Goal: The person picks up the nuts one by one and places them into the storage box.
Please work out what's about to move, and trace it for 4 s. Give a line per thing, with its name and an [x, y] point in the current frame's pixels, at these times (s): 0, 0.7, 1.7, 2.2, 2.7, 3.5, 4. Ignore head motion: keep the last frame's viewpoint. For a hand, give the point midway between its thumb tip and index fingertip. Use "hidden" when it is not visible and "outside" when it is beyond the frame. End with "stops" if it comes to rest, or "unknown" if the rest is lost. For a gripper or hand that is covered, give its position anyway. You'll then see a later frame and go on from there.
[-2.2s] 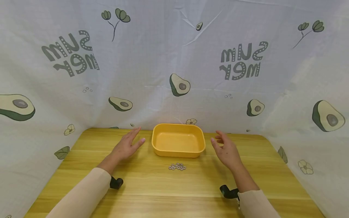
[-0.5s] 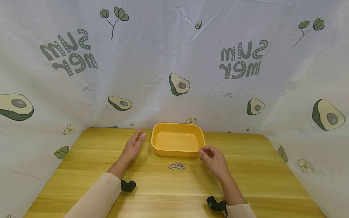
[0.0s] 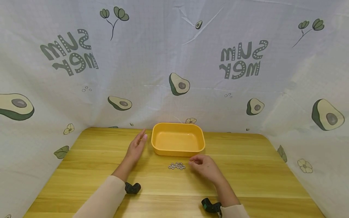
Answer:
small silver nut: [184, 167] [184, 167] [183, 168] [183, 168] [183, 168] [189, 157] [191, 152]
left hand: [151, 132] [156, 135] [159, 135] stops
right hand: [196, 164] [191, 170] [189, 171] [188, 171] [189, 171] [196, 160] [197, 155]

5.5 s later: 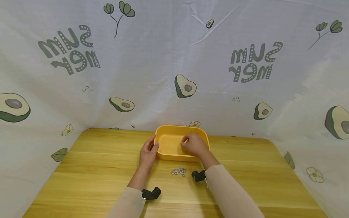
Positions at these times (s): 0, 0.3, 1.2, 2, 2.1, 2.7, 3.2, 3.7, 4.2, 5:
right hand: [188, 145] [188, 145] [188, 138] [190, 142] [191, 145] [192, 157] [192, 169] [193, 179] [190, 180] [189, 181]

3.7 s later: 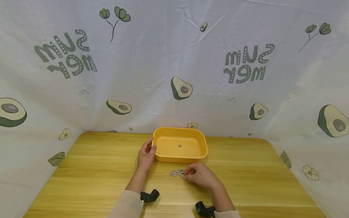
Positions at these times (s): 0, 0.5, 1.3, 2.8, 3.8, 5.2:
small silver nut: hidden [182, 177] [181, 176] [187, 160] [182, 149] hidden
right hand: [191, 179] [188, 181] [187, 182] [192, 164] [189, 152] [187, 146]

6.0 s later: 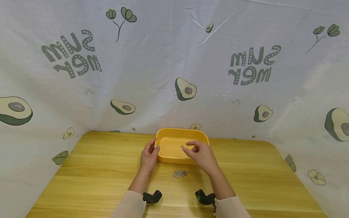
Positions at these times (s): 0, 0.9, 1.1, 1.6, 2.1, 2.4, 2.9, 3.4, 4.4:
small silver nut: [185, 173] [185, 173] [185, 173] [185, 173] [185, 171] [187, 167] [186, 162] [187, 157] [179, 143]
right hand: [191, 148] [191, 175] [191, 175] [191, 177] [192, 175] [193, 171] [193, 166] [193, 159] [185, 145]

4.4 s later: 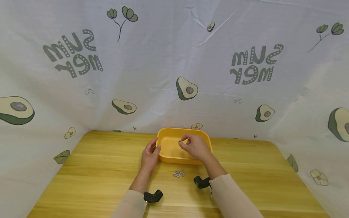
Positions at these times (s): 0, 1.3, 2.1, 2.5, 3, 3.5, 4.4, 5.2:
right hand: [186, 145] [187, 145] [186, 144] [190, 149] [191, 161] [191, 177] stops

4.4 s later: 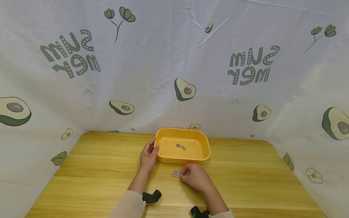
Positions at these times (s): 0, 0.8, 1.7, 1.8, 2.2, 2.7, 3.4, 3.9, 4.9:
small silver nut: [181, 174] [181, 174] [186, 162] [187, 160] [187, 151] [180, 147] [175, 147] stops
right hand: [187, 179] [188, 177] [192, 165] [192, 163] [193, 153] [187, 150] [181, 148] [181, 147] [183, 143]

